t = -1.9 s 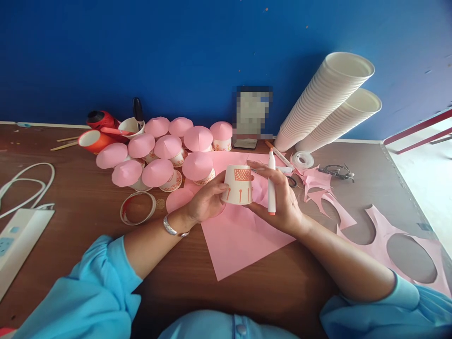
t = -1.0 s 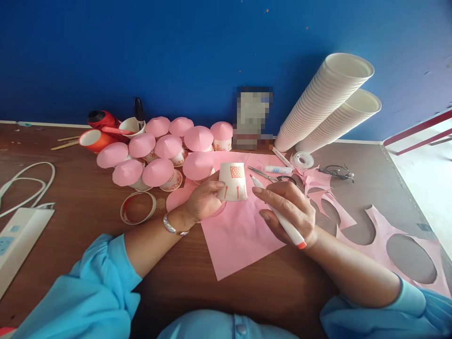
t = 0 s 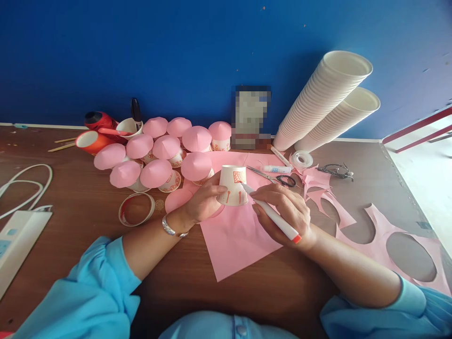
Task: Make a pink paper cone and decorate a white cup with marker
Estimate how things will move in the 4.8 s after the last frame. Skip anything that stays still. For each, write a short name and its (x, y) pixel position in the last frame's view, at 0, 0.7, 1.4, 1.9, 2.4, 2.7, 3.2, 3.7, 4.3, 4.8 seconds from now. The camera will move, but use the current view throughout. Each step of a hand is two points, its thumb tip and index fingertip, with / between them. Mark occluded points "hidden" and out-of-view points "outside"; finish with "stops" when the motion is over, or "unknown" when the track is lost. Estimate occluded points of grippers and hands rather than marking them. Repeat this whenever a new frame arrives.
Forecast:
white marker with red end: (271, 213) (264, 189) (269, 177) (275, 217) (269, 219) (268, 218) (264, 219) (264, 216) (269, 214) (269, 219)
left hand: (230, 187)/(240, 177) (236, 191)/(241, 177) (232, 195)/(246, 182) (249, 199)/(237, 173) (249, 200)/(239, 178) (245, 195)/(237, 180) (249, 198)/(237, 181) (246, 197)/(237, 182) (241, 200)/(240, 183) (242, 205)/(244, 189)
right hand: (256, 202)/(251, 199) (237, 208)/(243, 182) (247, 197)/(253, 171) (261, 210)/(250, 193) (257, 209)/(252, 203) (254, 207)/(253, 207) (251, 207)/(248, 205) (253, 205)/(247, 203) (255, 204)/(250, 198) (255, 207)/(251, 204)

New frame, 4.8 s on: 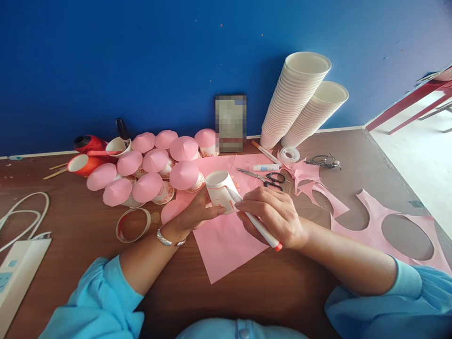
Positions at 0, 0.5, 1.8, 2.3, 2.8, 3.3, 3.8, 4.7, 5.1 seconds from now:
white marker with red end: (254, 219) (255, 218) (252, 230) (248, 226) stops
left hand: (233, 209)/(234, 192) (232, 209)/(235, 192) (233, 201)/(227, 193) (242, 211)/(225, 197) (242, 208)/(228, 191) (241, 206)/(224, 196) (237, 204)/(226, 193) (236, 204)/(227, 188) (232, 202)/(227, 188)
right hand: (242, 209)/(234, 207) (243, 207)/(237, 205) (241, 218)/(233, 221) (238, 214)/(230, 215) (237, 212)/(230, 211) (237, 216)/(230, 218) (237, 216)/(229, 216) (238, 215)/(231, 216) (240, 213)/(233, 213)

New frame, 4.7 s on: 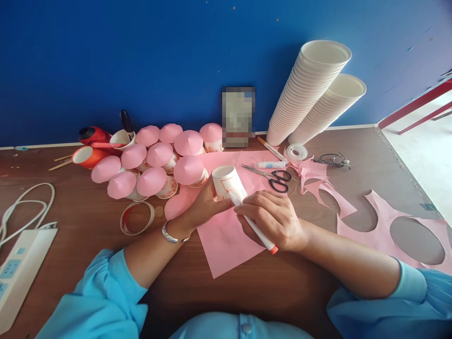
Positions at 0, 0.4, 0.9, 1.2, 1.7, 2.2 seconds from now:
white marker with red end: (253, 223) (254, 221) (256, 218) (257, 217) stops
right hand: (243, 212)/(236, 213) (245, 210)/(238, 210) (247, 205)/(240, 206) (247, 205)/(240, 206) (248, 204)/(240, 203) (249, 205)/(240, 202)

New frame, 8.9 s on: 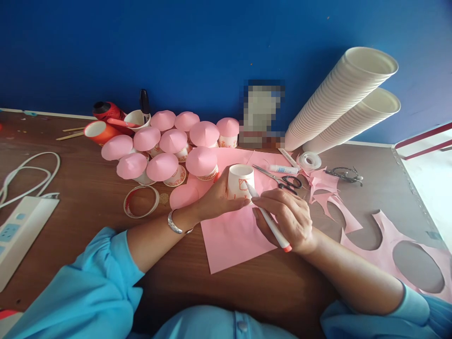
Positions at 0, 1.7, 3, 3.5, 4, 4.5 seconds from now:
right hand: (258, 207)/(251, 200) (257, 208)/(251, 204) (260, 204)/(256, 200) (259, 206)/(254, 202) (255, 209)/(250, 209) (254, 213)/(247, 211)

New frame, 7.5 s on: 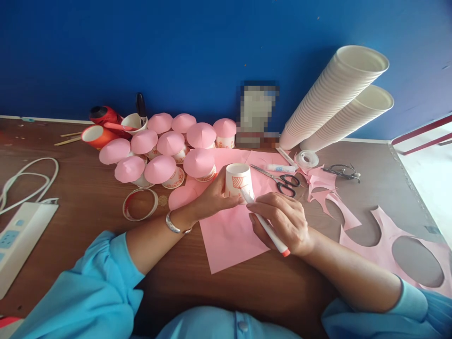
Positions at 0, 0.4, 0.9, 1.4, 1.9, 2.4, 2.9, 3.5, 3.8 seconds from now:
white marker with red end: (265, 223) (270, 213) (268, 213) (265, 219) (269, 220) (269, 213) (268, 215) (266, 221) (272, 212)
right hand: (254, 210)/(249, 209) (259, 203)/(253, 199) (257, 203)/(253, 199) (256, 208)/(247, 202) (257, 207)/(252, 206) (259, 203)/(253, 199) (257, 204)/(251, 201) (254, 208)/(250, 207) (259, 203)/(255, 199)

